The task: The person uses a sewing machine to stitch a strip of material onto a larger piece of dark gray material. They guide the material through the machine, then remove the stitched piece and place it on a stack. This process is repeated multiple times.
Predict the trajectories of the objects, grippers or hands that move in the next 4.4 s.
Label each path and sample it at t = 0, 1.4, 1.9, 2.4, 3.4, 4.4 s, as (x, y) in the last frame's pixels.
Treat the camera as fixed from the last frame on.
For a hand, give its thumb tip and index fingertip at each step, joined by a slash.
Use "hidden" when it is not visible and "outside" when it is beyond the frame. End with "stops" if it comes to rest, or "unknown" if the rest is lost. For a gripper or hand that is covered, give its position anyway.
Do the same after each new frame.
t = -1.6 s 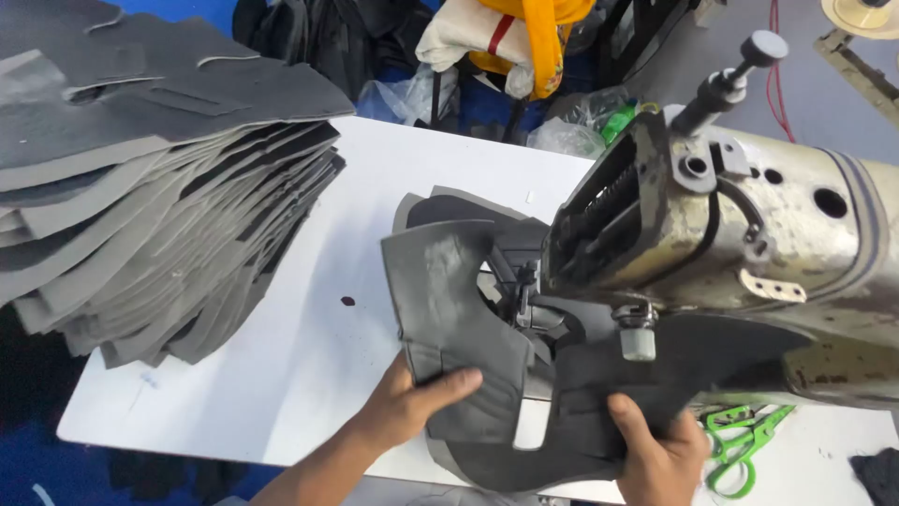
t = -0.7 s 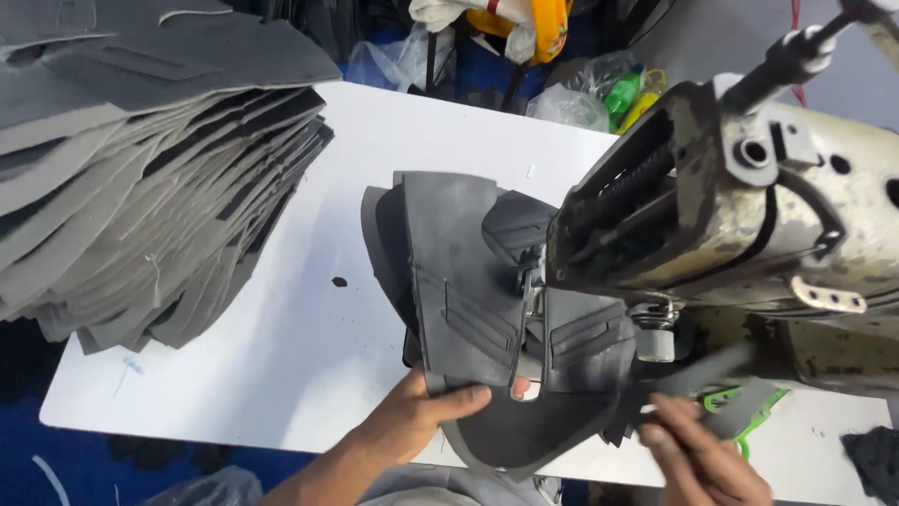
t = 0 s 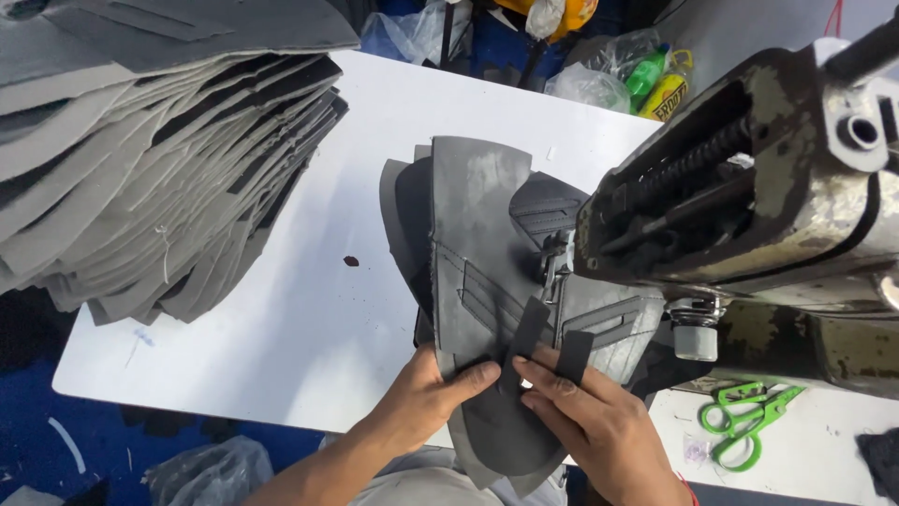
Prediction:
dark gray shoe upper: (541, 214) (541, 214) (541, 214) (541, 214) (544, 193) hidden
dark gray shoe upper: (494, 320) (510, 312) (508, 310) (495, 322) (506, 304) (508, 307)
dark U-shaped strip: (545, 358) (553, 343) (546, 320) stops
left hand: (491, 367)/(500, 351) (520, 368)/(516, 338) (517, 367)/(516, 341) (522, 376)/(527, 358) (522, 356)/(519, 322) (528, 355)/(533, 331)
right hand: (530, 404)/(523, 363) (594, 383)/(631, 361) (543, 331)/(549, 316) (534, 333)/(532, 307) (601, 313)/(616, 302) (593, 323)/(570, 284)

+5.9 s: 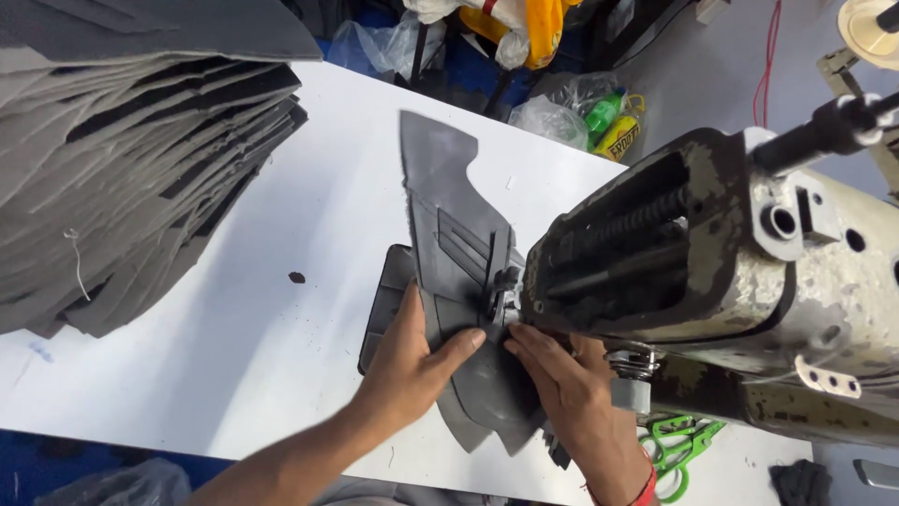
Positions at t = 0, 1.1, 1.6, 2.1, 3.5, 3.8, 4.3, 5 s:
dark gray shoe upper: (471, 288) (479, 316) (477, 334) (473, 301) (466, 383) (460, 376) (467, 355) (467, 330)
dark U-shaped strip: (496, 288) (509, 313) (507, 326) (497, 316) (490, 357) (493, 347) (495, 332) (493, 302)
left hand: (480, 332)/(432, 276) (505, 290)/(537, 260) (502, 289)/(525, 256) (477, 371)/(471, 336) (492, 354)/(506, 277) (493, 347)/(494, 278) (495, 327)/(495, 256) (489, 297)/(504, 247)
right hand: (514, 356)/(516, 325) (513, 357)/(528, 300) (533, 371)/(537, 341) (527, 364)/(514, 329) (502, 372)/(508, 335) (495, 381)/(504, 347) (494, 371)/(509, 336) (498, 352)/(508, 322)

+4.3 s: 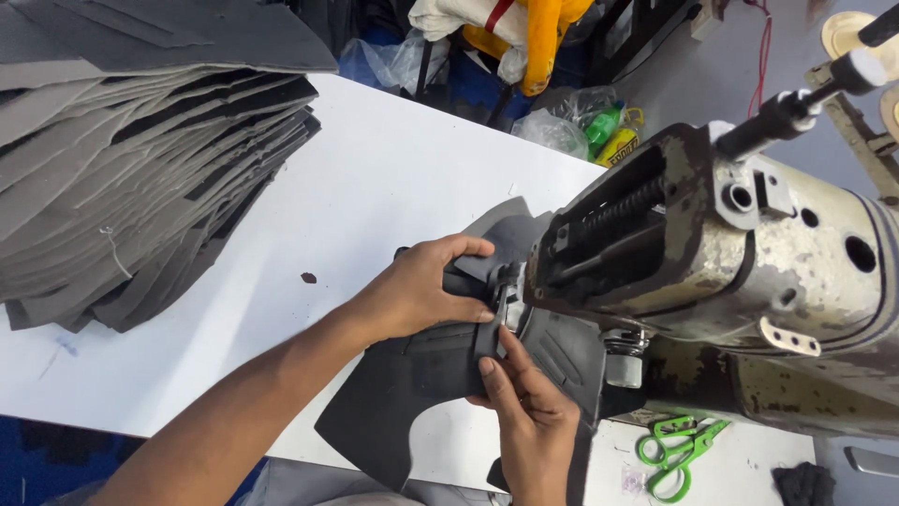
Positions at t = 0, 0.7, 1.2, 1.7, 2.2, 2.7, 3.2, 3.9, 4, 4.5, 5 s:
dark gray shoe upper: (461, 349) (461, 324) (466, 309) (464, 337) (477, 338) (467, 381) (476, 375) (473, 362) (473, 359) (468, 343) (459, 351)
dark U-shaped strip: (487, 326) (486, 297) (480, 261) (430, 286) (479, 282) (467, 355) (479, 358) (483, 330) (482, 326) (484, 303) (475, 298)
left hand: (487, 321)/(488, 254) (481, 291)/(496, 245) (453, 271)/(447, 244) (435, 394)/(434, 377) (462, 294)/(464, 277) (480, 343)/(471, 323) (490, 338)/(482, 326) (461, 348)/(421, 354) (458, 348)/(454, 353) (459, 324)/(463, 325) (475, 336)/(470, 327)
right hand: (487, 364)/(502, 332) (491, 345)/(500, 318) (509, 357)/(518, 325) (562, 370)/(570, 346) (579, 347)/(582, 328) (475, 422)/(528, 359) (494, 387)/(542, 335) (468, 398)/(516, 340) (466, 398)/(514, 338) (472, 368)/(518, 320) (524, 345)/(536, 338)

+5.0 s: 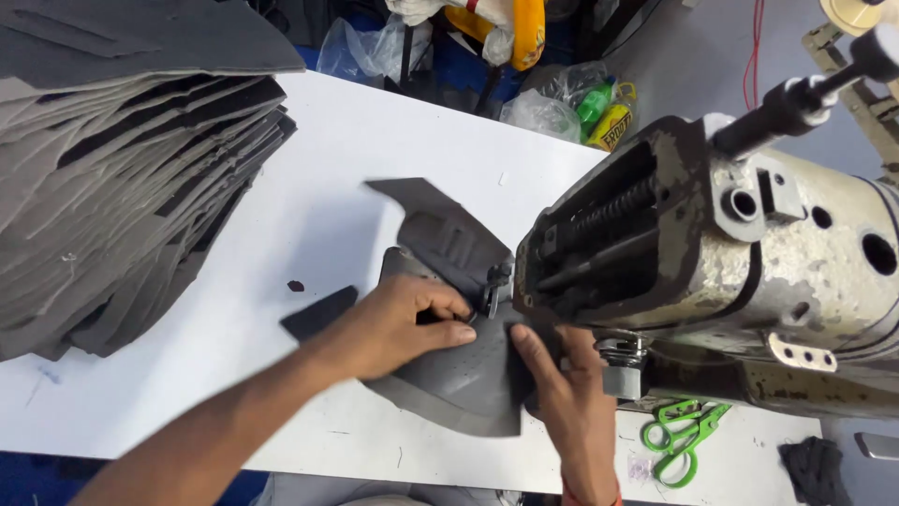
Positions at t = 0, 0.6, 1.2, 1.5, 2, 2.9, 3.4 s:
dark gray shoe upper: (457, 351) (462, 299) (443, 352) (437, 354) (475, 345) (478, 276) (491, 282)
dark U-shaped strip: (471, 295) (456, 287) (472, 286) (470, 287) (466, 303) (486, 254) (486, 247)
left hand: (471, 337)/(467, 326) (484, 335)/(463, 332) (471, 326)/(443, 335) (476, 321)/(447, 333) (472, 368)/(473, 324) (476, 314)/(486, 265) (484, 304)/(489, 275)
right hand: (524, 341)/(538, 332) (555, 313)/(559, 298) (499, 362)/(525, 320) (518, 346)/(528, 311) (512, 428)/(532, 375) (546, 332)/(550, 321) (570, 333)/(539, 306)

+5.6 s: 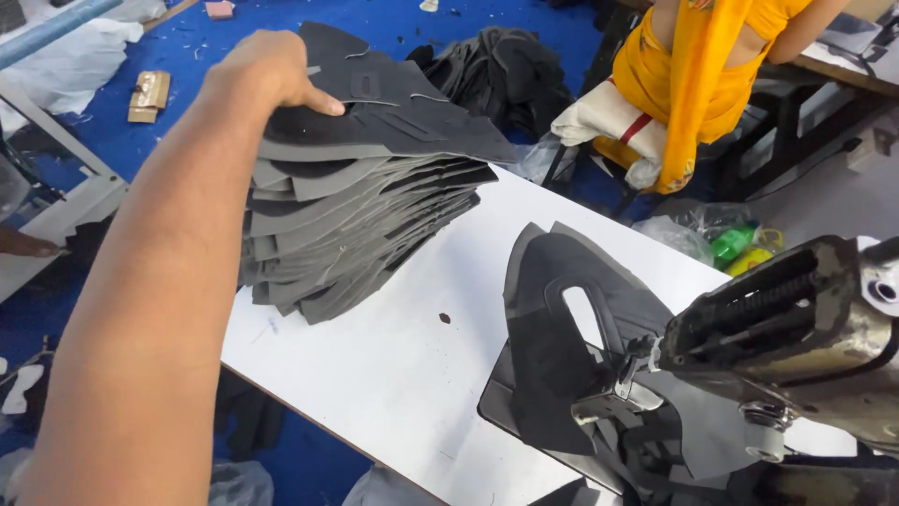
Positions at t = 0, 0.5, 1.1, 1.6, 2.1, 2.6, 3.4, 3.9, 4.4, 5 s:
dark gray shoe upper: (372, 105) (356, 196) (473, 500) (550, 416) (556, 412) (554, 412) (548, 408) (548, 405) (540, 396) (551, 392)
dark U-shaped strip: hidden (475, 475) outside outside outside outside (583, 442) (578, 447) (578, 443) (583, 413)
left hand: (336, 110)/(291, 65) (349, 180)/(348, 151) (496, 487)/(513, 456) (561, 382)/(560, 372) (567, 373)/(568, 364) (551, 451)/(569, 455) (549, 466)/(553, 441) (557, 465)/(550, 435) (552, 442)/(552, 421) (557, 449)/(559, 434)

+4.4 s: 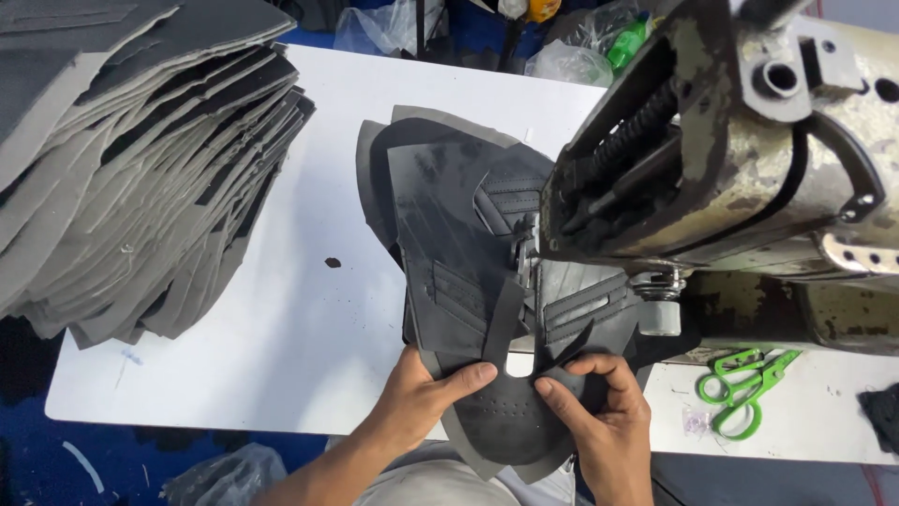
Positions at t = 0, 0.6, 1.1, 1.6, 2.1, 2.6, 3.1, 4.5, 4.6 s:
dark gray shoe upper: (503, 197) (503, 197) (503, 197) (503, 197) (503, 197) (492, 196) (429, 37) hidden hidden
dark gray shoe upper: (478, 309) (483, 305) (480, 311) (477, 300) (483, 293) (490, 284) (481, 294) (490, 239) (493, 239)
dark U-shaped strip: (523, 351) (515, 324) (518, 320) (513, 308) (514, 308) (517, 305) (510, 318) (515, 236) (517, 235)
left hand: (488, 370)/(488, 339) (498, 371)/(500, 350) (496, 375)/(504, 353) (495, 360)/(503, 335) (502, 344)/(504, 312) (507, 329)/(500, 289) (496, 337)/(501, 310) (519, 279)/(519, 267) (522, 281)/(513, 262)
right hand: (546, 387)/(569, 372) (521, 338)/(536, 330) (512, 336)/(512, 310) (509, 316)/(508, 287) (519, 299)/(546, 303) (553, 144)/(586, 121) (563, 130)/(569, 90) (550, 299)/(553, 270) (552, 301)/(551, 275)

